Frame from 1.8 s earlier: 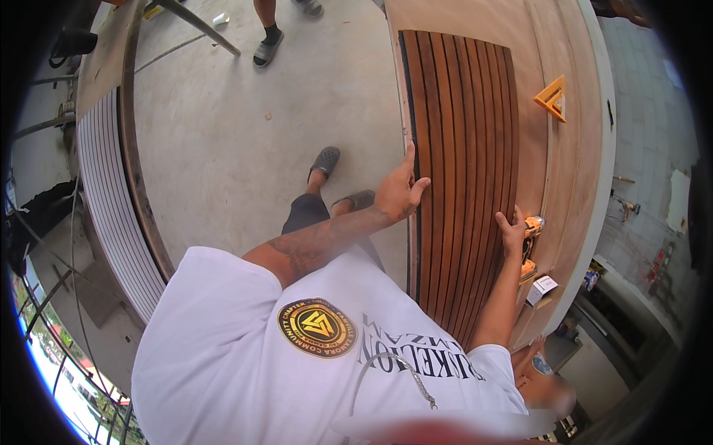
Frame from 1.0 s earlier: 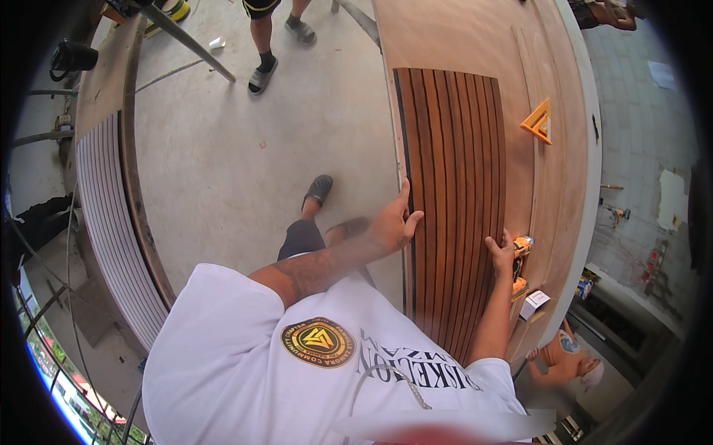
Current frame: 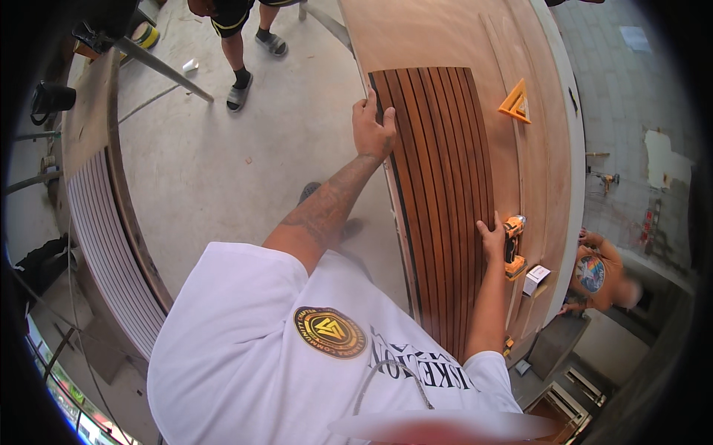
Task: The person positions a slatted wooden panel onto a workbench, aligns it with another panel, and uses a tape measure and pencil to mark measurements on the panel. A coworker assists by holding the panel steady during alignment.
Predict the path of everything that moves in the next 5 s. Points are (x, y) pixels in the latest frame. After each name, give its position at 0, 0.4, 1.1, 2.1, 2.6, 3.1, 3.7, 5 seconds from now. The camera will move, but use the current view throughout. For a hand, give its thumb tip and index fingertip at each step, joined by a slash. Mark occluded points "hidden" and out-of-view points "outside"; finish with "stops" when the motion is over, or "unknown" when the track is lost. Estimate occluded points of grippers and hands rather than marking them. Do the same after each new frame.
brown slatted wooden panel: (446, 228) (445, 227) (445, 230) (444, 221) (443, 218) (448, 213) (445, 203) (443, 204)
left hand: (390, 111)/(370, 91) (390, 112)/(367, 88) (391, 112)/(366, 89) (386, 112)/(363, 87) stops
right hand: (478, 222)/(495, 210) (477, 222)/(494, 211) (477, 223)/(496, 212) (475, 223)/(492, 212) (472, 221)/(487, 210) stops

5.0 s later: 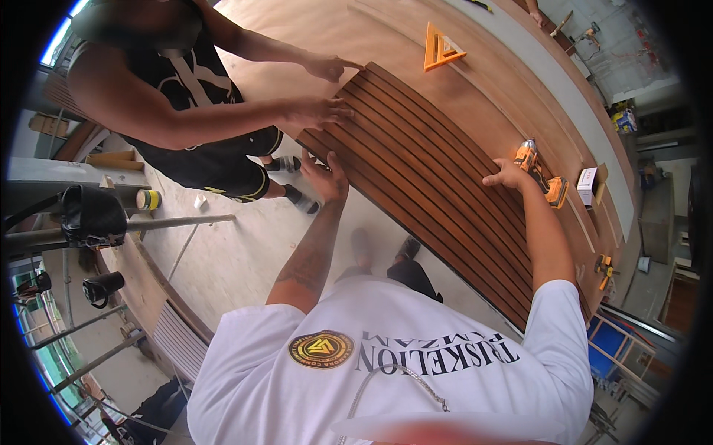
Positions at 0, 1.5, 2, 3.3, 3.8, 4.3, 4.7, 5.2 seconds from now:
brown slatted wooden panel: (443, 187) (471, 214) (474, 209) (526, 278) (528, 279) (522, 265) (527, 278) (546, 304)
left hand: (332, 154)/(303, 147) (328, 149)/(299, 146) (328, 149)/(297, 146) (492, 296)/(470, 276) (522, 348)/(535, 340) (534, 337)/(542, 330) (532, 335)/(541, 329) (528, 336)/(538, 329)
right hand: (483, 184)/(492, 162) (555, 296)/(558, 292) (525, 306)/(534, 294) (512, 318)/(519, 306) (548, 354)/(555, 346) (547, 349)/(552, 341) (548, 351)/(552, 343) (548, 356)/(555, 348)

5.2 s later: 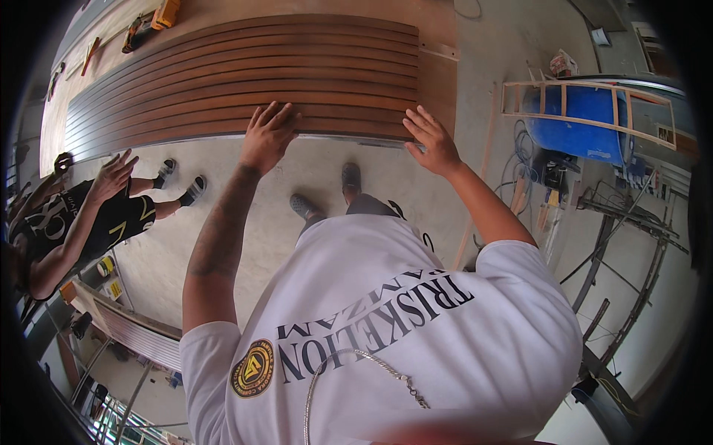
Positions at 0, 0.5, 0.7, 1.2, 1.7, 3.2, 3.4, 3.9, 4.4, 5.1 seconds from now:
brown slatted wooden panel: (217, 83) (225, 74) (227, 75) (201, 82) (180, 84) (170, 93) (171, 91) (176, 87) (183, 83) (182, 84)
left hand: (292, 134)/(298, 113) (289, 135)/(296, 114) (289, 135)/(295, 114) (289, 137)/(298, 115) (298, 134)/(307, 112) (136, 137)/(140, 143) (144, 123)/(136, 147) (147, 121)/(134, 146) stops
right hand: (408, 142)/(404, 121) (405, 142)/(403, 122) (404, 142)/(403, 123) (406, 143)/(406, 123) (398, 139)/(381, 113) (403, 140)/(384, 112) (403, 140)/(385, 113) (408, 138)/(388, 111) stops

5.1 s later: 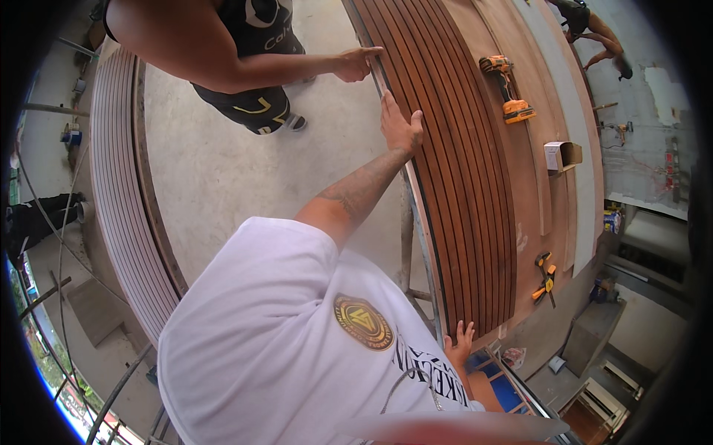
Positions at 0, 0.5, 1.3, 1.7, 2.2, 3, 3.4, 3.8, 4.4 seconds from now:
brown slatted wooden panel: (455, 154) (456, 153) (453, 153) (451, 149) (450, 138) (444, 138) (446, 133) stops
left hand: (417, 114)/(384, 92) (417, 114)/(383, 92) (416, 116)/(382, 94) (415, 116)/(382, 94) (413, 113)/(372, 76) (413, 112)/(373, 70) (411, 110)/(368, 77) (408, 108)/(372, 85) (408, 109)/(374, 85)

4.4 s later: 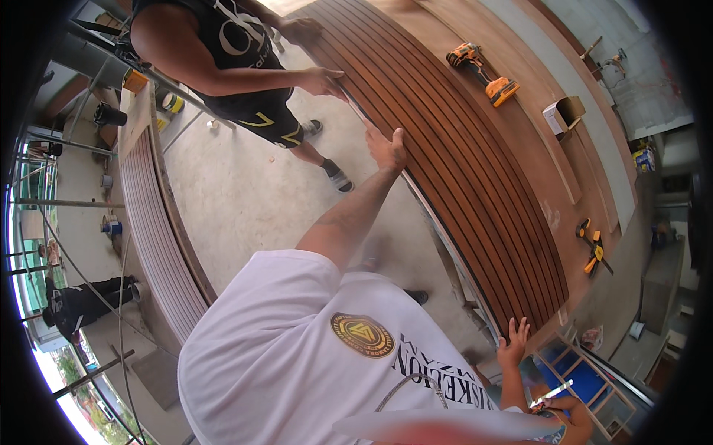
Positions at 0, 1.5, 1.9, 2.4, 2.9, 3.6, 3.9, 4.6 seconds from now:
brown slatted wooden panel: (446, 139) (443, 139) (444, 139) (444, 142) (448, 156) (473, 179) (476, 180) (486, 196)
left hand: (399, 130)/(362, 119) (399, 131)/(363, 122) (399, 130)/(362, 121) (398, 130)/(361, 120) (393, 121)/(355, 115) (481, 314)/(511, 304) (476, 309)/(502, 302) (477, 310)/(503, 304)

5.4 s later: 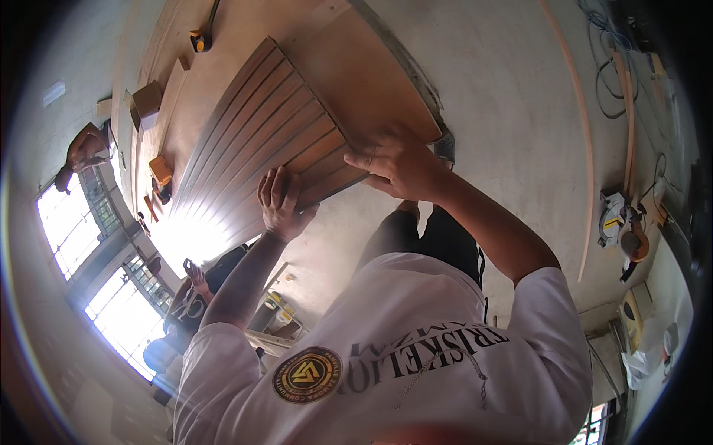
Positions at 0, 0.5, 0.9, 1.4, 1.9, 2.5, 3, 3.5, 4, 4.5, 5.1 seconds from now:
brown slatted wooden panel: (214, 195) (212, 204) (207, 211) (224, 198) stops
left hand: (316, 203)/(300, 174) (330, 188)/(312, 158) (338, 186)/(315, 156) (383, 145)/(359, 145) (429, 159)/(412, 161) (399, 95)/(389, 111) stops
right hand: (366, 180)/(347, 154) (382, 167)/(362, 142) (446, 82)/(435, 58) (458, 27)/(441, 21) outside outside outside outside outside (301, 1)/(273, 9) (264, 3)/(268, 8)

